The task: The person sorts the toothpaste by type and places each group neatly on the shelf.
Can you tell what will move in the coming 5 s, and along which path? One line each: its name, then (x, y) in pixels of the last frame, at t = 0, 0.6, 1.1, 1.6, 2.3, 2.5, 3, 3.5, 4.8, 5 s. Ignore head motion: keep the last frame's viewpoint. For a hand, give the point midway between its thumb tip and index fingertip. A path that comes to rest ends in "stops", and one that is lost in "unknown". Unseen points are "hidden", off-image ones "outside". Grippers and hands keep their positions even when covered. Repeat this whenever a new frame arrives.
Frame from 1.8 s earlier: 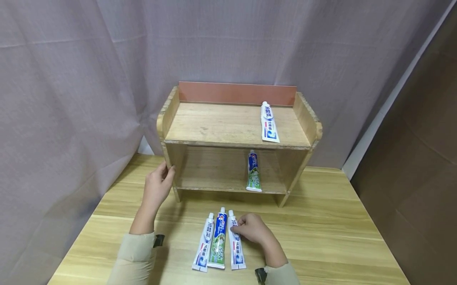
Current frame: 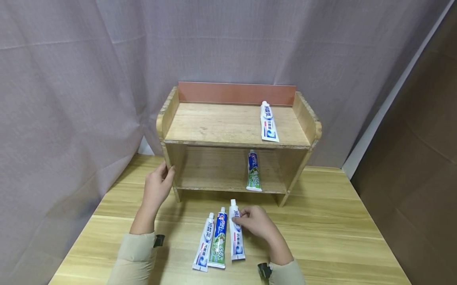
white toothpaste tube: (236, 230) (236, 228) (236, 226) (238, 222) (238, 220) (238, 219) (238, 216) (238, 213) (238, 205) (238, 203)
right hand: (243, 219) (244, 216) (244, 214) (245, 211) (244, 209) (244, 208) (245, 205) (245, 203) (244, 196) (244, 194)

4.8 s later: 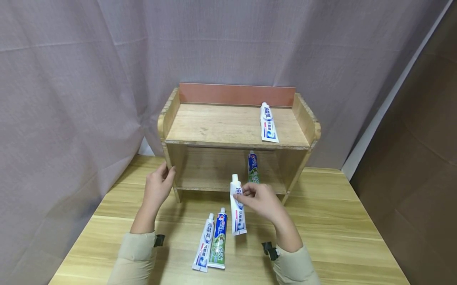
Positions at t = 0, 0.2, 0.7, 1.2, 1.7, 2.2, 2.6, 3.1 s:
white toothpaste tube: (238, 205) (238, 203) (237, 201) (236, 197) (236, 193) (235, 190) (235, 187) (234, 167)
right hand: (244, 196) (244, 195) (244, 192) (243, 188) (243, 183) (242, 181) (242, 177) (244, 156)

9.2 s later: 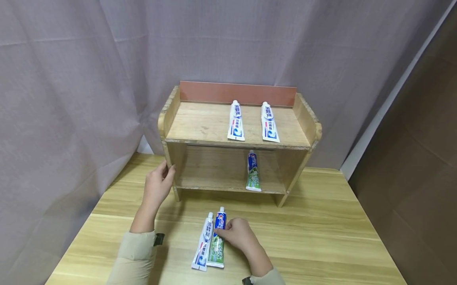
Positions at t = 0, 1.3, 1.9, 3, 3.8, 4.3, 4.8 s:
blue and green toothpaste tube: (218, 238) (218, 238) (221, 238) (226, 233) (228, 230) (228, 227) (228, 225)
right hand: (229, 233) (229, 232) (230, 232) (234, 228) (236, 225) (236, 222) (236, 220)

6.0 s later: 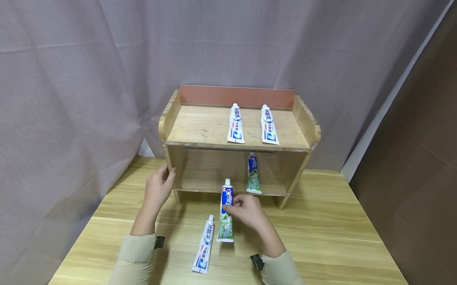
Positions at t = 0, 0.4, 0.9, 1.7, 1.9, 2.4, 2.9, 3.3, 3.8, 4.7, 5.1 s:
blue and green toothpaste tube: (226, 211) (226, 206) (226, 198) (226, 185) (226, 183) (226, 179) (228, 174) stops
right hand: (235, 208) (235, 203) (235, 194) (234, 183) (235, 181) (235, 177) (236, 170) (236, 163) (238, 161) (239, 169) (238, 170)

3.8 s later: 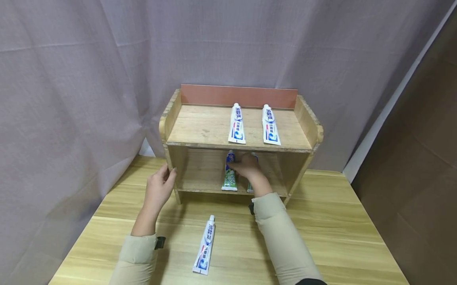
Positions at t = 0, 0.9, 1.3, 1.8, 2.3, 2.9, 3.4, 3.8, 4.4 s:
right hand: (239, 161) (240, 170) (239, 171) (239, 176) (238, 179) (239, 184) (237, 188) (235, 197) (230, 205)

